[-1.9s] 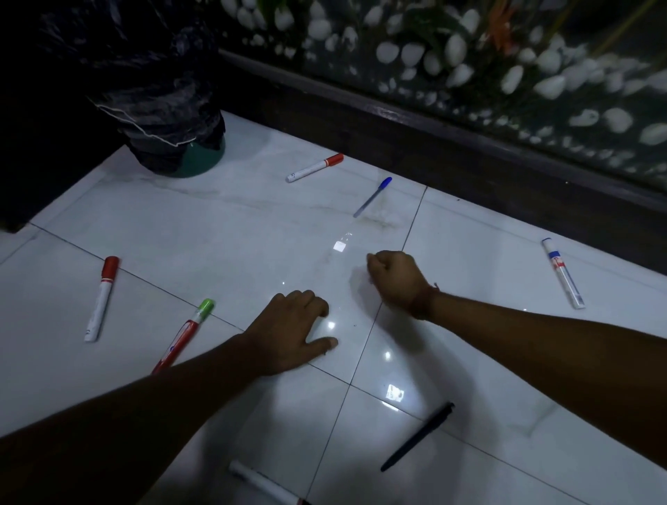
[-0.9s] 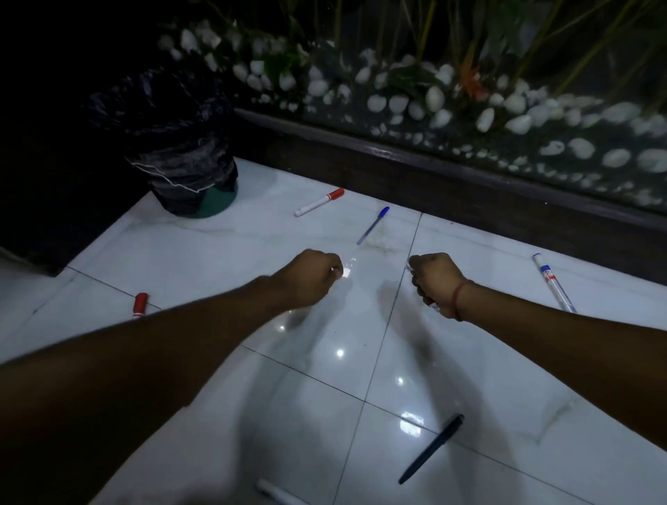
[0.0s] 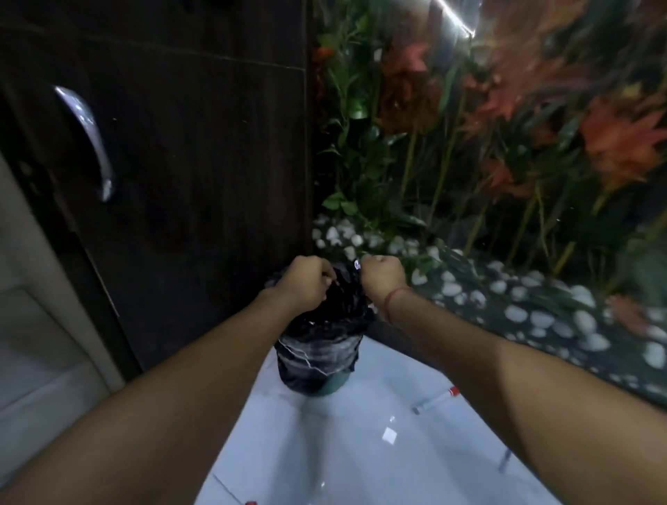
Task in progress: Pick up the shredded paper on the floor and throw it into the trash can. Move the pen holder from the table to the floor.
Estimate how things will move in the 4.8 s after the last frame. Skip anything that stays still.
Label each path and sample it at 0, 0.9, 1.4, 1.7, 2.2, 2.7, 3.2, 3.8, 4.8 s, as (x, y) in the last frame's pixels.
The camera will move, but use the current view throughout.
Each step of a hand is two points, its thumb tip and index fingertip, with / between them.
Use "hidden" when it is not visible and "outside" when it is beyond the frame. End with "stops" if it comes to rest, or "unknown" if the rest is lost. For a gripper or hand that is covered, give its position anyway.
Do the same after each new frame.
shredded white paper: (357, 264) (321, 326) stops
black mesh pen holder: hidden hidden hidden outside outside outside outside outside (364, 457)
left hand: (321, 276)/(330, 281) (313, 280)/(311, 291) (302, 221)/(287, 237) outside unknown
right hand: (365, 260)/(370, 274) (340, 269)/(339, 273) (367, 224)/(370, 234) (338, 9)/(358, 29) unknown

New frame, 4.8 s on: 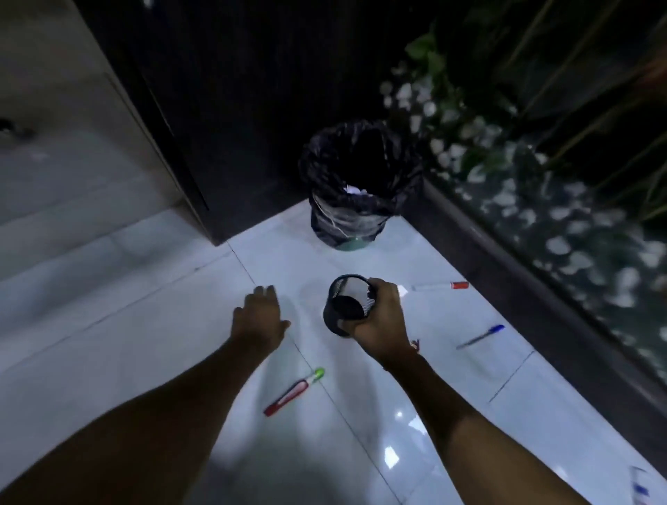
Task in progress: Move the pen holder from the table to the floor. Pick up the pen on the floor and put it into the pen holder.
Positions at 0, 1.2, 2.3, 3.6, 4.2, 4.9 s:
white marker with red cap: hidden (277, 328) (350, 292) (340, 294) stops
red marker with green cap: (294, 392) (293, 403) (366, 298) (358, 299) stops
white marker with red cap: (440, 286) (440, 286) (440, 286) (445, 286) (434, 318) (431, 307)
blue ballpoint pen: (480, 336) (480, 336) (480, 336) (495, 333) (467, 339) (459, 319)
left hand: (288, 319)/(271, 291) (287, 304)/(294, 294) (350, 284)/(361, 270) (440, 295)/(438, 288) (441, 350)/(426, 330) (452, 313)/(451, 280)
right hand: (336, 326)/(364, 286) (306, 366)/(312, 377) (381, 283)/(377, 271) (479, 336)/(475, 339) (463, 339)/(464, 351) (459, 317)/(476, 295)

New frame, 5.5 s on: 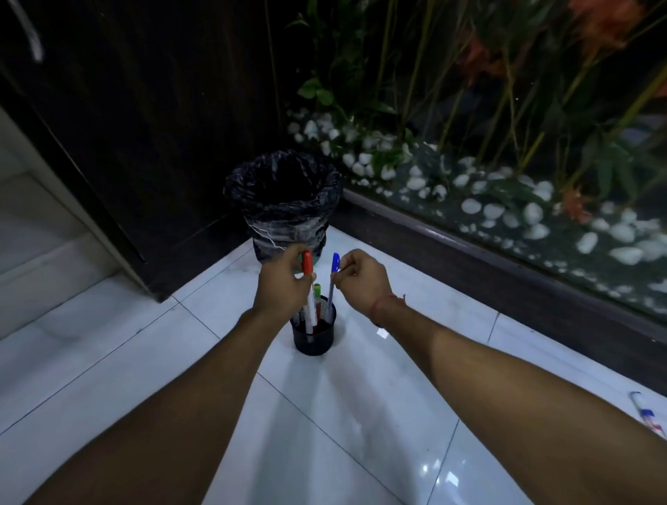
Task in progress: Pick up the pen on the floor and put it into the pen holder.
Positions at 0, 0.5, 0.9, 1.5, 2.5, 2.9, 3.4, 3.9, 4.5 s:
white marker with red cap: (310, 286) (308, 305) stops
blue ballpoint pen: (332, 284) (319, 307) stops
black pen: hidden hidden outside outside outside outside outside (398, 368) (309, 311)
white marker with blue cap: (649, 419) (649, 419) (649, 419) (649, 419) (659, 447) (601, 494) (581, 502) (447, 343) (341, 286)
left hand: (313, 276)/(309, 251) (302, 300)/(294, 274) (389, 310)/(383, 311) (515, 417)/(510, 410) outside outside (536, 474)/(529, 475) (415, 329)/(412, 328) (314, 272)/(314, 272)
right hand: (339, 278)/(339, 271) (333, 297)/(330, 296) (413, 303)/(408, 310) (646, 469)/(657, 484) outside outside (583, 479)/(578, 476) (461, 335)/(458, 327) (347, 284)/(346, 278)

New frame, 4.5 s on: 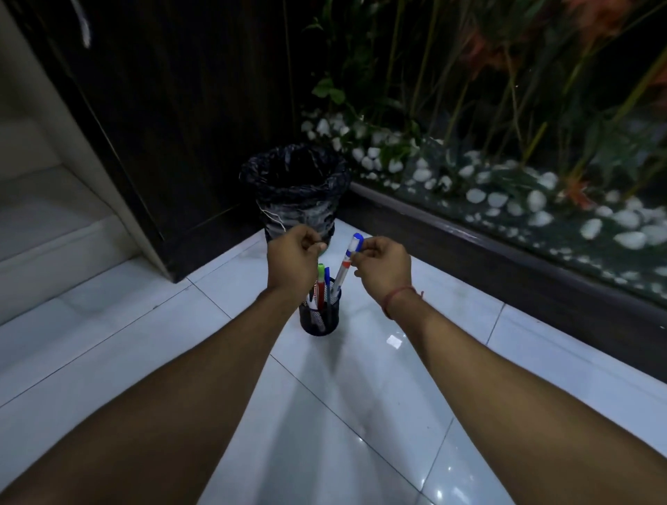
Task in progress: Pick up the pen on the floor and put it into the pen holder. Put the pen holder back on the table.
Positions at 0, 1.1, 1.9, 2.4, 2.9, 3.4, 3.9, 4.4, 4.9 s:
black mesh pen holder: (320, 310) (320, 310) (320, 310) (320, 310) (320, 310) (320, 310) (320, 310) (327, 291) (281, 48)
white marker with blue cap: (346, 263) (330, 286) stops
white marker with black cap: outside outside outside (385, 499) (327, 283) (316, 279) (331, 290) stops
left hand: (320, 245)/(320, 244) (287, 409)/(274, 390) (307, 440)/(284, 408) (319, 411)/(294, 375) (311, 349)/(291, 320) (317, 347)/(296, 321) (316, 360)/(292, 310) (316, 358)/(293, 311) (201, 126)/(191, 133)
right hand: (352, 258)/(351, 251) (320, 471)/(352, 478) (387, 465)/(391, 448) (372, 429)/(378, 430) (337, 255)/(336, 245) (318, 256)/(318, 245) (300, 320)/(324, 286) (311, 292)/(332, 261) outside

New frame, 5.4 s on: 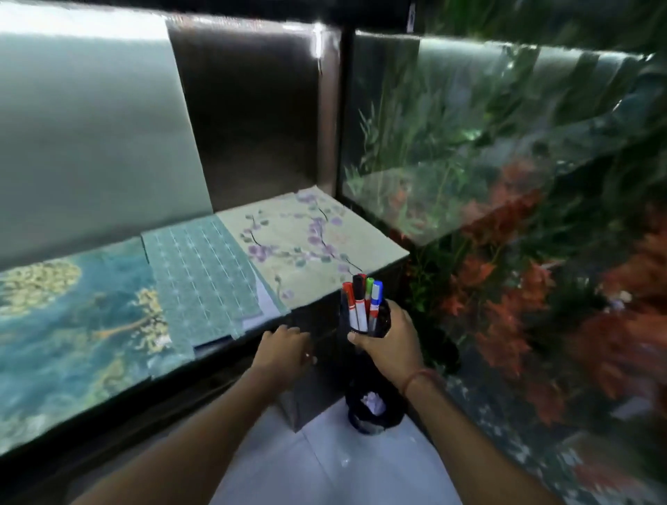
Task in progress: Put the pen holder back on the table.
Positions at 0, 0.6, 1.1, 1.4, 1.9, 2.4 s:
black mesh pen holder: (365, 324) (252, 266) (212, 256) (200, 249) (199, 241) (191, 221)
left hand: (313, 354)/(306, 349) (207, 295)/(198, 272) (189, 276)/(176, 263) (185, 273)/(177, 262) (176, 250)/(169, 251) (180, 239)/(164, 228)
right hand: (348, 338)/(371, 305) (232, 270)/(254, 246) (197, 259)/(210, 240) (186, 253)/(199, 234) (186, 248)/(201, 231) (182, 227)/(192, 213)

